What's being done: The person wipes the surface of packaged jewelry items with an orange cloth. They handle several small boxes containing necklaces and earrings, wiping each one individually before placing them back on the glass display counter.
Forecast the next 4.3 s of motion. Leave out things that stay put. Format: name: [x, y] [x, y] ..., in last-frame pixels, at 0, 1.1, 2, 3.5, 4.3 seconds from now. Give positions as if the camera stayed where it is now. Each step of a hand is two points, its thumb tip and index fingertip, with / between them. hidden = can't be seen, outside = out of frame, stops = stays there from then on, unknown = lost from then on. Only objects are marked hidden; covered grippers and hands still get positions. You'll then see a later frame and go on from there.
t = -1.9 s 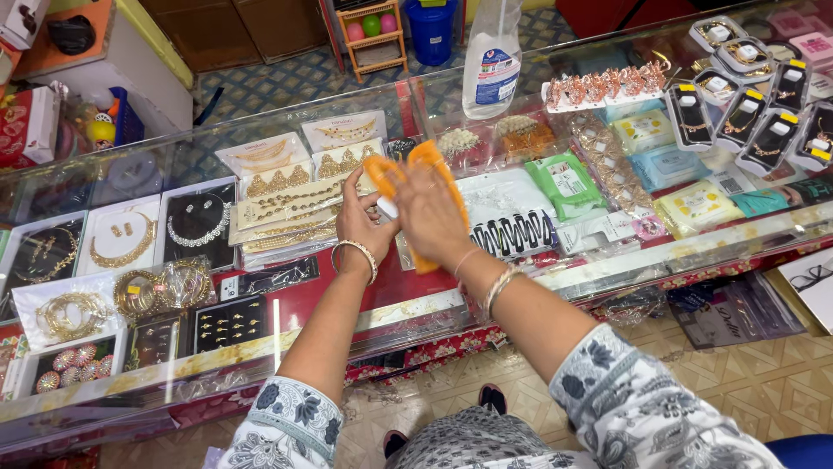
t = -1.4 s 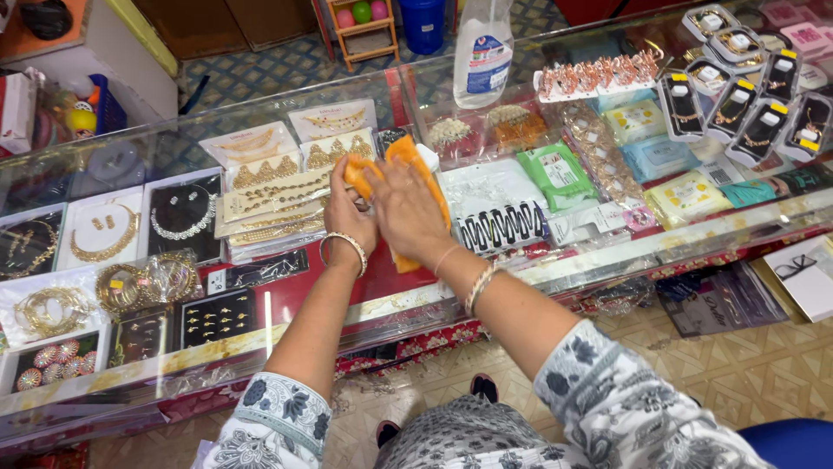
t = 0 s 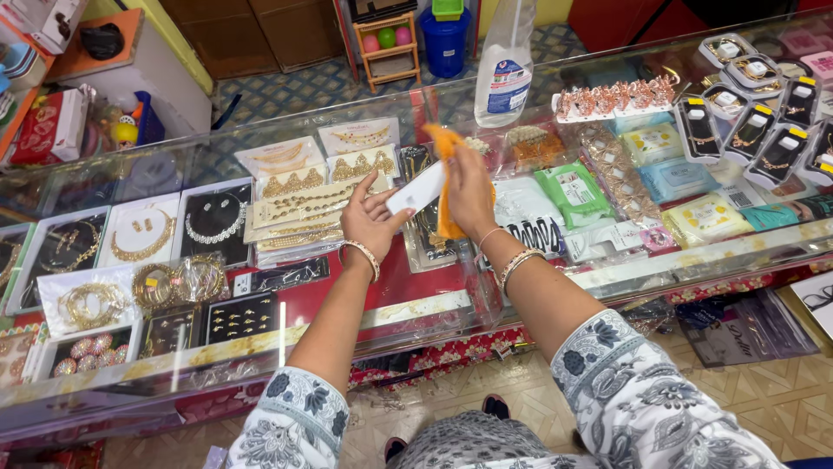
orange cloth: [448, 176] [405, 181] [429, 183] [476, 158] [502, 177]
slim necklace box with yellow sticker: [416, 193] [401, 212] [404, 203] [419, 187] [359, 220]
left hand: [411, 212]/[381, 173] [402, 227]/[389, 189] [411, 222]/[367, 169] [412, 213]/[368, 165] [343, 230]/[307, 187]
right hand: [454, 157]/[456, 144] [404, 191]/[403, 176] [412, 184]/[408, 151] [458, 158]/[463, 134] [385, 206]/[379, 184]

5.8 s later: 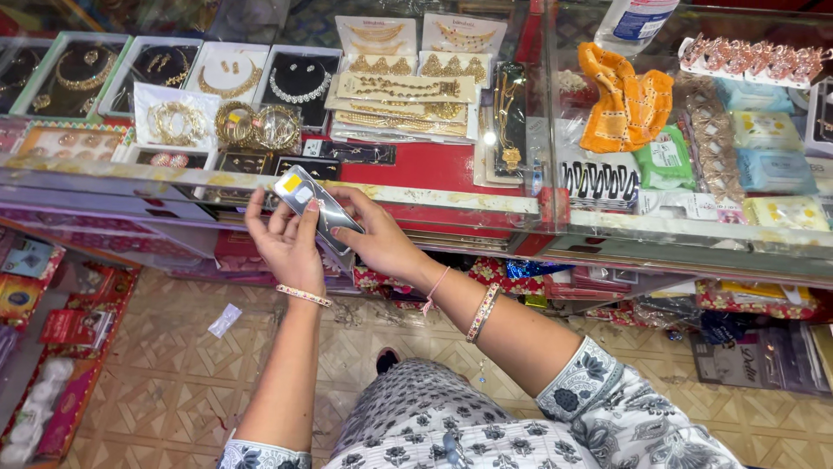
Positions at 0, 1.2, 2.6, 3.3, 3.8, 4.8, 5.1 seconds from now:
slim necklace box with yellow sticker: [316, 208] [365, 245] [356, 177] [355, 181] [355, 180] [378, 184] [439, 178]
left hand: [313, 208]/[262, 188] [353, 244]/[335, 225] [339, 222]/[345, 203] [334, 247]/[343, 202] [336, 260]/[341, 203] [368, 253]/[377, 216] [424, 226]/[429, 197]
right hand: [335, 235]/[326, 191] [377, 259]/[377, 236] [356, 212]/[355, 208] [358, 231]/[359, 207] [366, 227]/[363, 203] [377, 231]/[380, 208] [419, 215]/[421, 207]

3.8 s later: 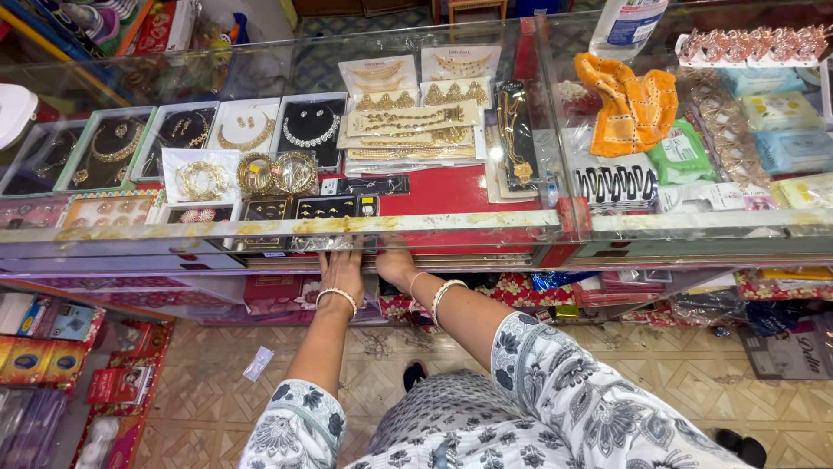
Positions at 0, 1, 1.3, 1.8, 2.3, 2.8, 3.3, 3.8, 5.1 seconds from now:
slim necklace box with yellow sticker: [368, 211] [391, 212] [448, 200] [484, 174] [484, 174] [486, 199] stops
left hand: [357, 289]/[357, 235] [388, 280]/[393, 243] [439, 247]/[441, 219] [476, 215]/[484, 188] [470, 214]/[478, 185] [446, 230]/[444, 216] [410, 303]/[400, 291] [495, 188]/[498, 167] [748, 159]/[766, 93]
right hand: [384, 255]/[378, 233] [394, 258]/[395, 235] [434, 237]/[434, 229] [473, 216]/[489, 189] [472, 220]/[489, 188] [455, 252]/[460, 217] [412, 330]/[405, 316] [502, 201]/[496, 181] outside

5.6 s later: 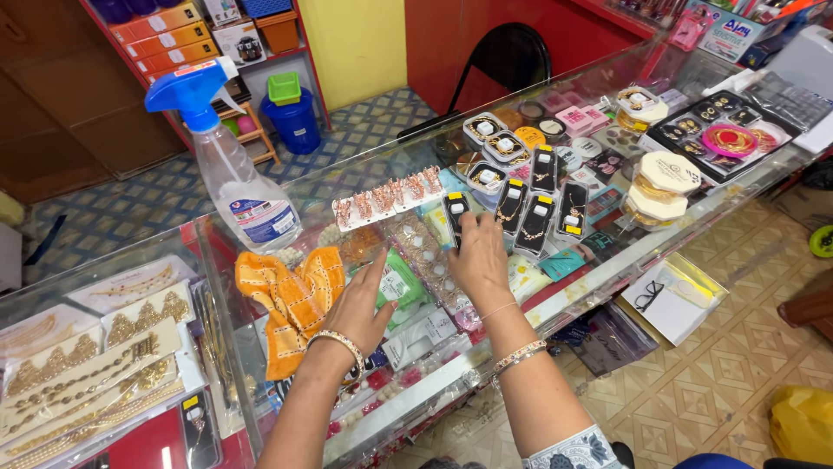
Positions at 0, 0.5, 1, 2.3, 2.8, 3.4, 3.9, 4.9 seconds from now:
orange cloth: [292, 300] [282, 286] [285, 292] [182, 345] [183, 344] [183, 336] [186, 339] [151, 350]
slim necklace box with yellow sticker: [458, 215] [351, 252] [205, 335] [134, 396] [130, 396] [138, 391] [132, 397] [126, 392]
left hand: [391, 306]/[378, 248] [321, 276]/[268, 235] [184, 371]/[160, 328] [139, 420]/[54, 380] [142, 416]/[43, 374] [141, 418]/[27, 377] [139, 421]/[105, 394] [125, 409]/[110, 387]
right hand: [452, 251]/[465, 219] [363, 289]/[359, 229] [269, 354]/[251, 292] [152, 402]/[125, 357] [145, 409]/[108, 369] [150, 403]/[123, 366] [151, 407]/[132, 362] [122, 409]/[71, 371]

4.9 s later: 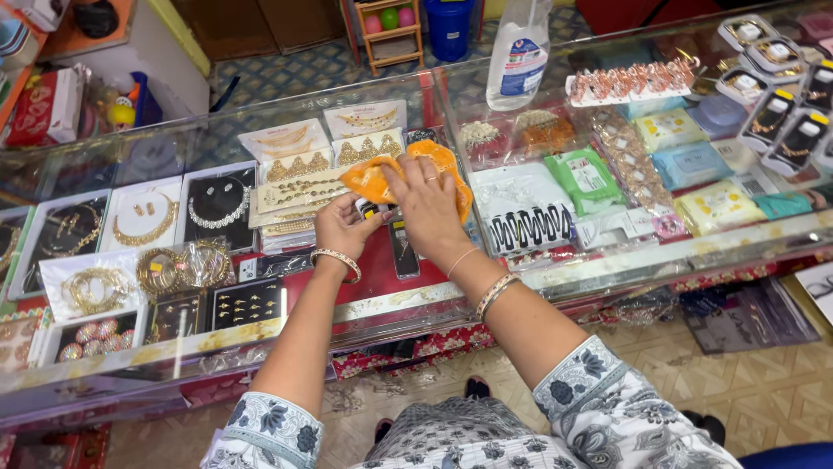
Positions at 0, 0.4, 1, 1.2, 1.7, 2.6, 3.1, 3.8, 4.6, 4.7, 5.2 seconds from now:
orange cloth: [406, 173] [411, 171] [387, 183] [421, 173] [403, 178] [397, 159] [355, 161] [355, 150] [370, 196] [364, 201] [357, 214]
slim necklace box with yellow sticker: [372, 207] [366, 206] [368, 206] [369, 206] [364, 208] [381, 196] [350, 197] [349, 190] [326, 192] [321, 196] [294, 187]
left hand: [384, 215]/[374, 195] [385, 214]/[373, 204] [373, 216]/[364, 211] [384, 218]/[373, 203] [382, 218]/[374, 202] [390, 218]/[382, 199] [370, 204]/[358, 192] [371, 204]/[355, 188] [352, 204]/[332, 185] [342, 200]/[323, 189] [303, 185]/[298, 183]
right hand: [405, 205]/[383, 162] [399, 216]/[366, 179] [376, 226]/[348, 182] [410, 203]/[392, 160] [395, 220]/[369, 173] [425, 176]/[397, 145] [376, 191]/[331, 148] [394, 181]/[361, 132] [386, 218]/[364, 181] [388, 209]/[361, 171] [379, 212]/[359, 196]

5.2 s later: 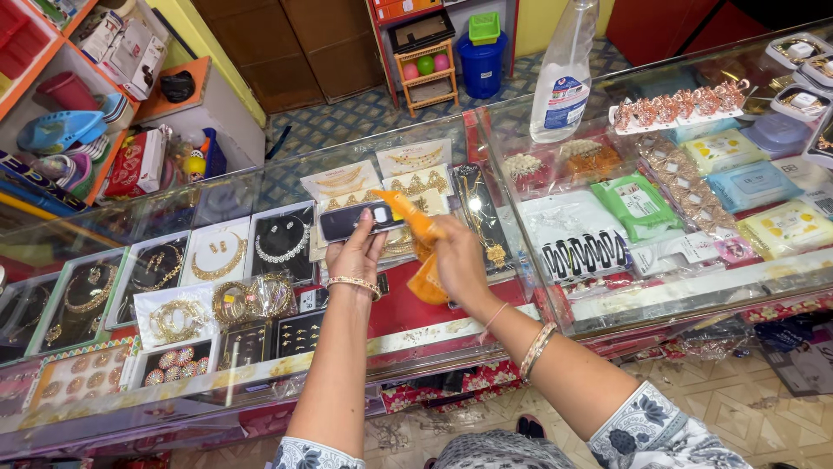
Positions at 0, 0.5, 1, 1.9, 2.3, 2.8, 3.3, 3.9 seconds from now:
orange cloth: [420, 241] [443, 228] [441, 229] [422, 229] [431, 206] [434, 205] [441, 202] [441, 204]
slim necklace box with yellow sticker: [361, 219] [405, 235] [404, 249] [401, 245] [400, 243] [405, 238] [411, 236] [403, 240]
left hand: [370, 216]/[363, 215] [407, 245]/[395, 218] [421, 266]/[399, 241] [409, 245]/[396, 233] [416, 251]/[397, 237] stops
right hand: [441, 239]/[422, 224] [451, 233]/[445, 215] [443, 252]/[429, 229] [405, 267]/[397, 230] [409, 232]/[419, 200] [432, 221]/[421, 196] [436, 215]/[425, 187] [428, 237]/[414, 194]

